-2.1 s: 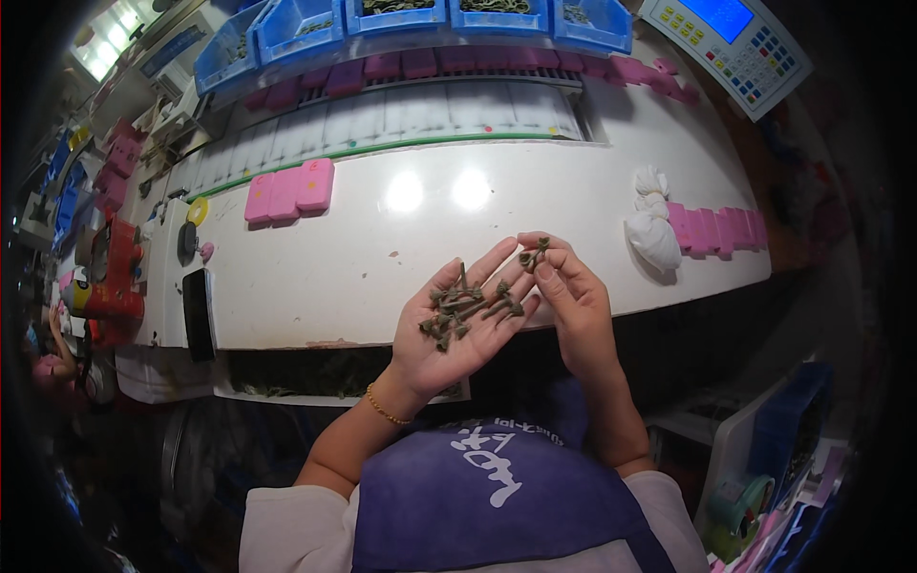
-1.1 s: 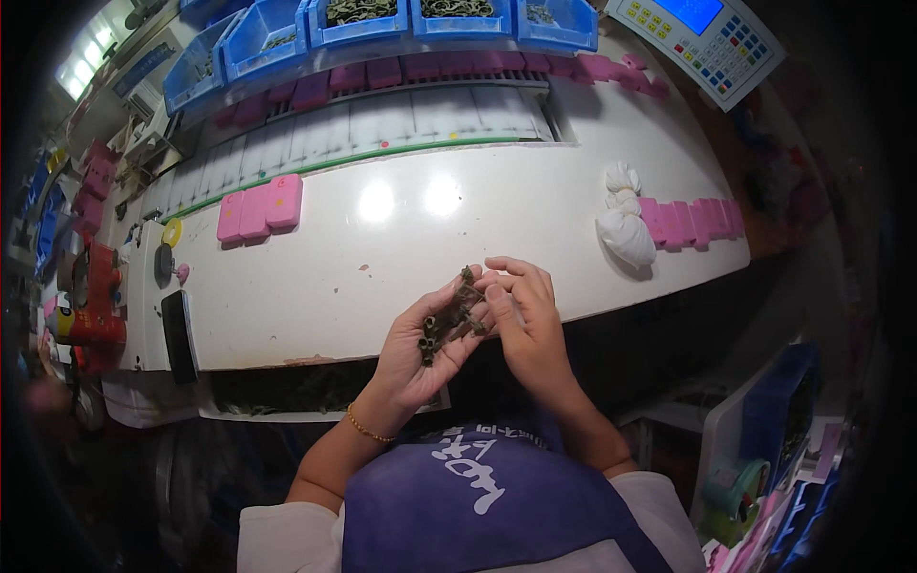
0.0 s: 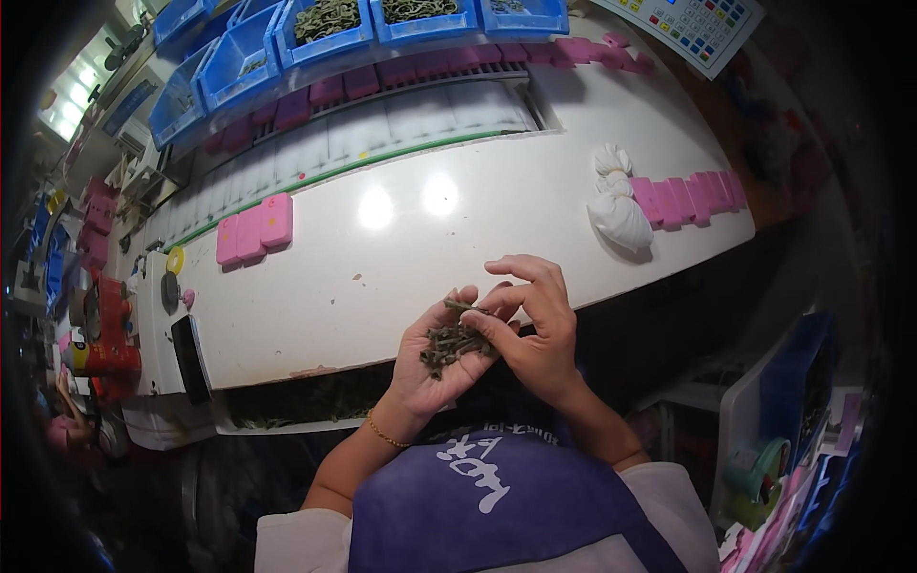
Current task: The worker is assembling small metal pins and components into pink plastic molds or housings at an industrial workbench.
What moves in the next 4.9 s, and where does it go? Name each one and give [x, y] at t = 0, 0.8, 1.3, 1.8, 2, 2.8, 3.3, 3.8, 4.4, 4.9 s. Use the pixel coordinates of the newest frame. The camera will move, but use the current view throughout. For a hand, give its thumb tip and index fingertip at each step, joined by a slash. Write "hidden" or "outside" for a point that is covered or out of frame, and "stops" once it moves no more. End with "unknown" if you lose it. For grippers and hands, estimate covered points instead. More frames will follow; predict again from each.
bunch of small olive-green pins: [453, 344] [411, 306] [220, 232] [190, 137] [184, 102] stops
white tied cloth pouch: [618, 206] [618, 206] [618, 206] [618, 206] [618, 206] [614, 188] [696, 140] [724, 193] [498, 171] [542, 183]
row of pink molds: [693, 196] [693, 196] [693, 196] [693, 196] [693, 196] [693, 196] [693, 196] [665, 201] [401, 186] [374, 181]
pink mold block: [643, 201] [643, 201] [643, 201] [643, 201] [643, 201] [643, 201] [643, 201] [593, 190] [287, 215] [251, 224]
pink mold block with yellow marking: [275, 219] [275, 219] [275, 219] [275, 219] [275, 219] [384, 273] [393, 261] stops
pair of pink mold blocks: [239, 236] [239, 236] [239, 236] [239, 236] [239, 236] [350, 280] [341, 292] stops
left hand: [441, 297]/[466, 292] [391, 272]/[410, 257] [202, 213]/[201, 203] [155, 92]/[162, 92] [212, 175]/[205, 164] [367, 280]/[343, 242] [552, 244]/[548, 179] [642, 247]/[632, 182] [352, 223]/[323, 177] [346, 227]/[304, 174]
right hand: [474, 317]/[488, 302] [517, 286]/[511, 279] [525, 265]/[515, 263] [521, 268]/[511, 266] [520, 262]/[509, 259] [599, 233]/[596, 194] [683, 173]/[702, 148] [713, 190]/[716, 186] [482, 197]/[504, 160] [522, 191]/[555, 176]

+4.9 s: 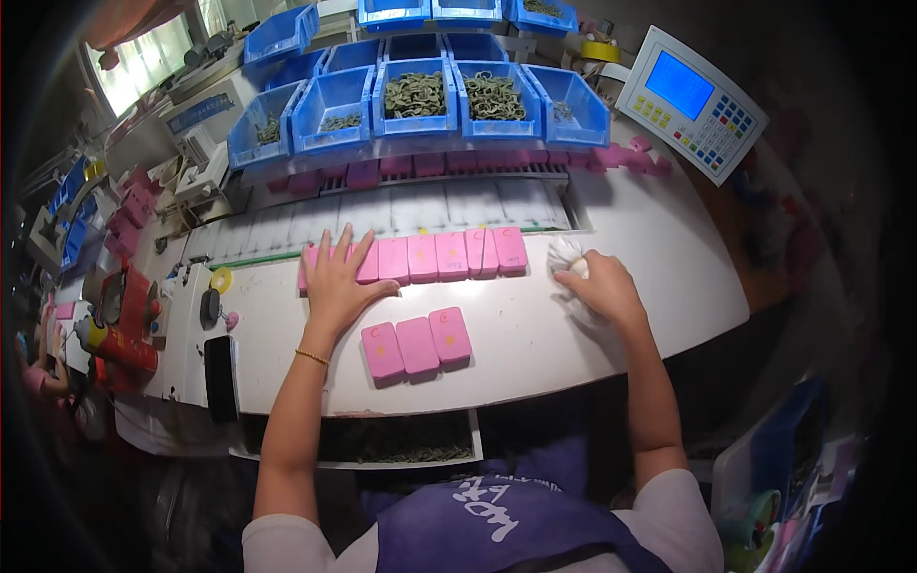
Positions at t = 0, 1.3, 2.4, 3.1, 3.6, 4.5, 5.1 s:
white tied cloth pouch: [573, 275] [600, 291] stops
staggered row of pink molds: [623, 158] [623, 158] [605, 159] [609, 158] [611, 158] [677, 258] [675, 258]
pink mold block: hidden hidden hidden hidden hidden [736, 294] [707, 295]
left hand: [397, 291]/[365, 235] [501, 395]/[518, 352] [579, 174]/[572, 141] [577, 174]/[571, 141] [584, 174]/[576, 143] [654, 301]/[651, 254] [458, 380]/[462, 366]
right hand: [555, 281]/[582, 269] [661, 212]/[670, 206] [672, 185]/[677, 177] [724, 241]/[725, 239] [741, 273]/[737, 273] [741, 317]/[743, 285] [703, 311]/[712, 310]

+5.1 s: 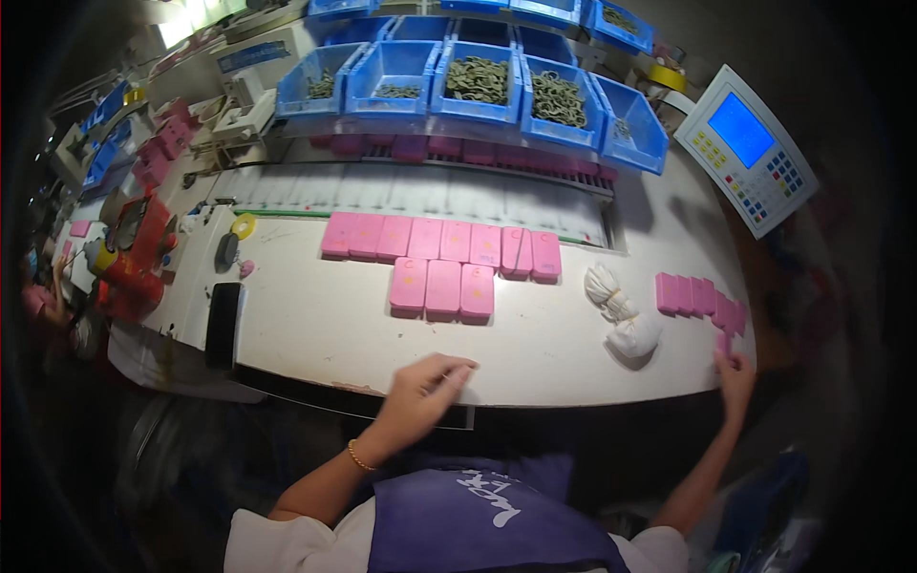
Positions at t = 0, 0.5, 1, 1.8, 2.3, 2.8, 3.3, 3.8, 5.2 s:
pink mold block: [722, 344] [315, 266] [318, 228] [321, 233] [330, 313] [462, 364] [514, 348] [520, 397] [466, 386]
pink mold block: [338, 235] [338, 235] [338, 235] [351, 240] [360, 319] [487, 371] [533, 354] [525, 338] [525, 338]
left hand: [465, 376]/[472, 362] [326, 258]/[310, 238] [322, 228]/[306, 217] [365, 271]/[351, 216] [375, 344]/[364, 290] [495, 397]/[498, 344] [516, 379]/[532, 324] [486, 388]/[498, 358] [459, 403]/[453, 368]
right hand: [715, 359]/[723, 360] [478, 383]/[475, 356] [486, 344]/[497, 298] [468, 328]/[495, 266] [480, 314]/[503, 270] [539, 337]/[528, 328] [526, 382]/[551, 325] [501, 424]/[541, 352] [467, 386]/[448, 362]

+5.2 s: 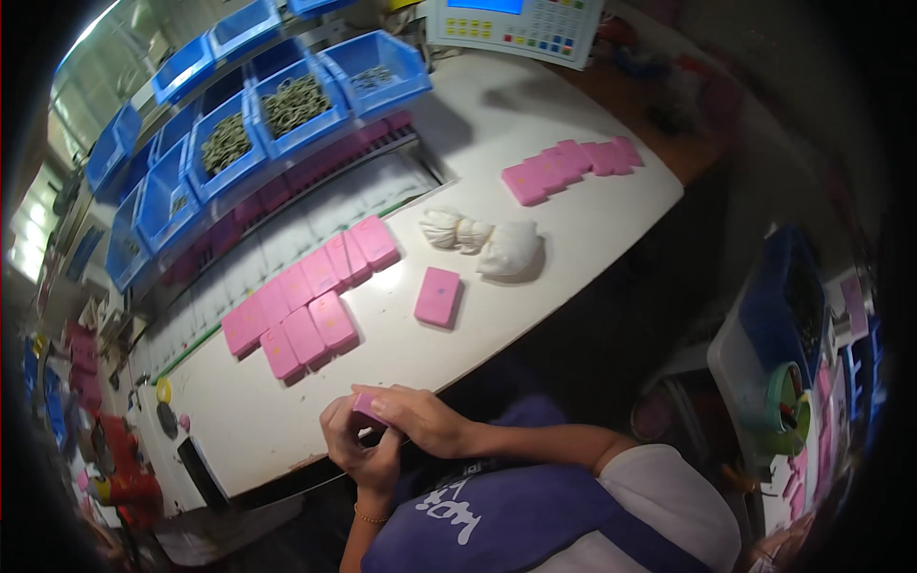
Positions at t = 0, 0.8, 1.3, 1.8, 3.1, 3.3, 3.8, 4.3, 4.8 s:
pink mold block: [370, 410] [374, 386] [400, 356] [438, 272] [465, 196] [472, 199] [464, 205] stops
pink mold block: [437, 297] [445, 294] [431, 341] [467, 263] [496, 188] [500, 191] [491, 196] stops
pink mold block with yellow marking: [332, 321] [332, 321] [332, 321] [332, 321] [332, 321] [332, 321] [341, 330] [372, 418] [389, 399]
white drawer: [330, 479] [330, 479] [330, 479] [330, 479] [330, 479] [330, 479] [331, 481] [341, 502] [341, 502]
left hand: [394, 418]/[359, 397] [343, 379]/[352, 362] [387, 349]/[370, 334] [365, 381]/[363, 371] [397, 383]/[392, 378] [399, 391]/[395, 384] [412, 448]/[409, 447] [380, 431]/[377, 383] [407, 405]/[373, 370]
right hand: [379, 404]/[360, 390] [439, 330]/[440, 261] [443, 381]/[396, 312] [442, 308]/[438, 235] [472, 222]/[457, 198] [470, 215]/[459, 195] [352, 357]/[326, 303] [410, 448]/[359, 388] [396, 379]/[376, 369]

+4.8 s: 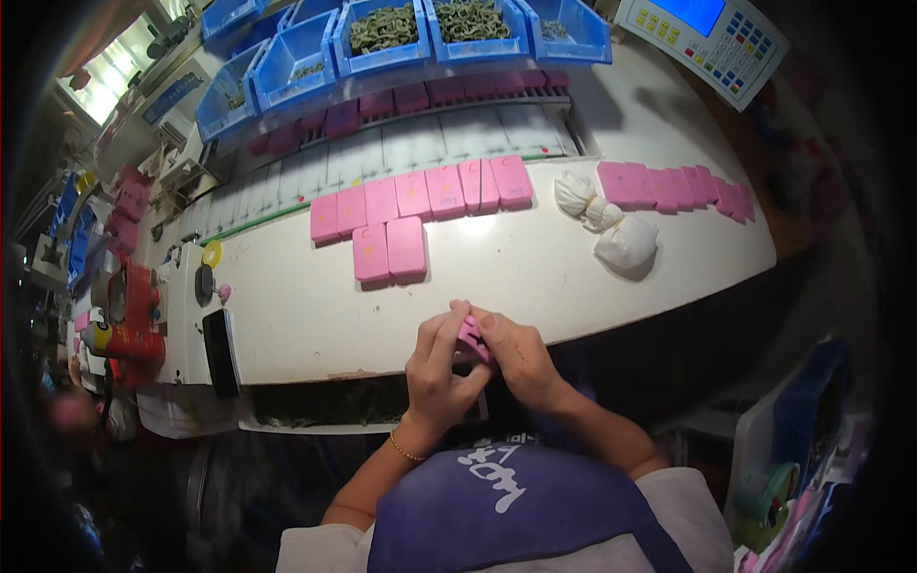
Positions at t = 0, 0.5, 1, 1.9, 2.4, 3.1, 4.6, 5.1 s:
white tied cloth pouch: [610, 223] [610, 223] [610, 223] [610, 223] [610, 223] [610, 223] [610, 223] [580, 208]
pink mold block with yellow marking: [471, 341] [469, 327] [459, 329] [470, 322] [486, 329] [485, 327] [433, 339] [446, 315]
olive-green ring with stem: hidden hidden hidden [461, 317] [476, 321] [495, 326] [490, 266] [490, 266]
left hand: [478, 353]/[465, 306] [481, 348]/[456, 314] [445, 317]/[434, 323] [448, 319]/[452, 341] [490, 328]/[484, 336] [468, 318]/[464, 344] [381, 293]/[431, 294] [411, 261]/[459, 267]
right hand: [487, 323]/[463, 306] [486, 301]/[470, 292] [457, 318]/[443, 264] [500, 327]/[494, 321] [506, 337]/[500, 319] [510, 332]/[509, 316] [453, 376]/[467, 350] [599, 238]/[579, 205]

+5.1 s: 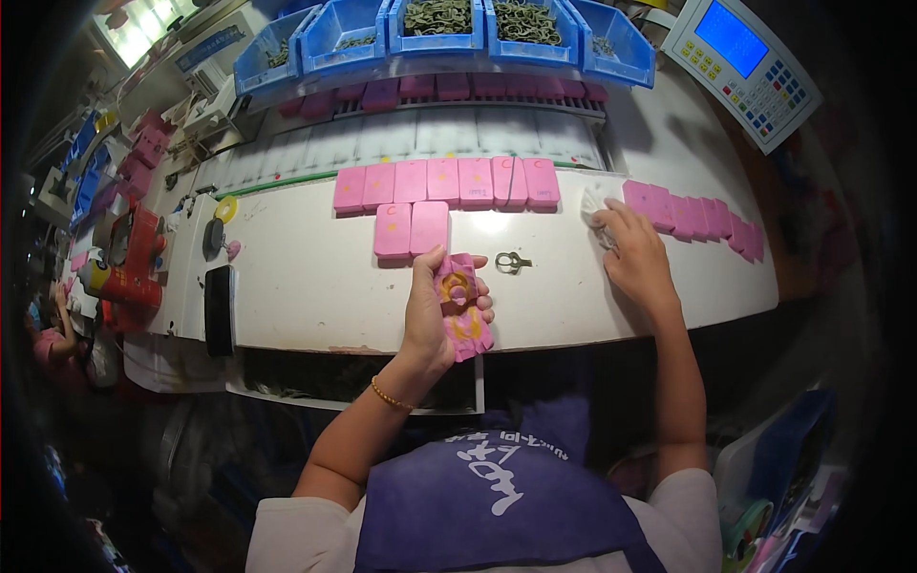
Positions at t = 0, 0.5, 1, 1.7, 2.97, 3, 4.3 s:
white tied cloth pouch: [602, 222] [503, 309] [480, 347] [628, 237] stops
pink mold block with yellow marking: [461, 304] [465, 303] [477, 300] [483, 312] [496, 330] [495, 330] [390, 311]
left hand: [435, 245]/[480, 259] [449, 249]/[489, 269] [462, 286]/[476, 293] [461, 267]/[491, 285] [488, 339]/[485, 315] [489, 339]/[485, 314] [405, 322]/[376, 284]
right hand: [616, 253]/[603, 218] [531, 344]/[490, 328] [498, 381]/[461, 358] [490, 363]/[502, 273] [514, 328]/[519, 304] [511, 331]/[514, 303] [707, 126]/[759, 126]

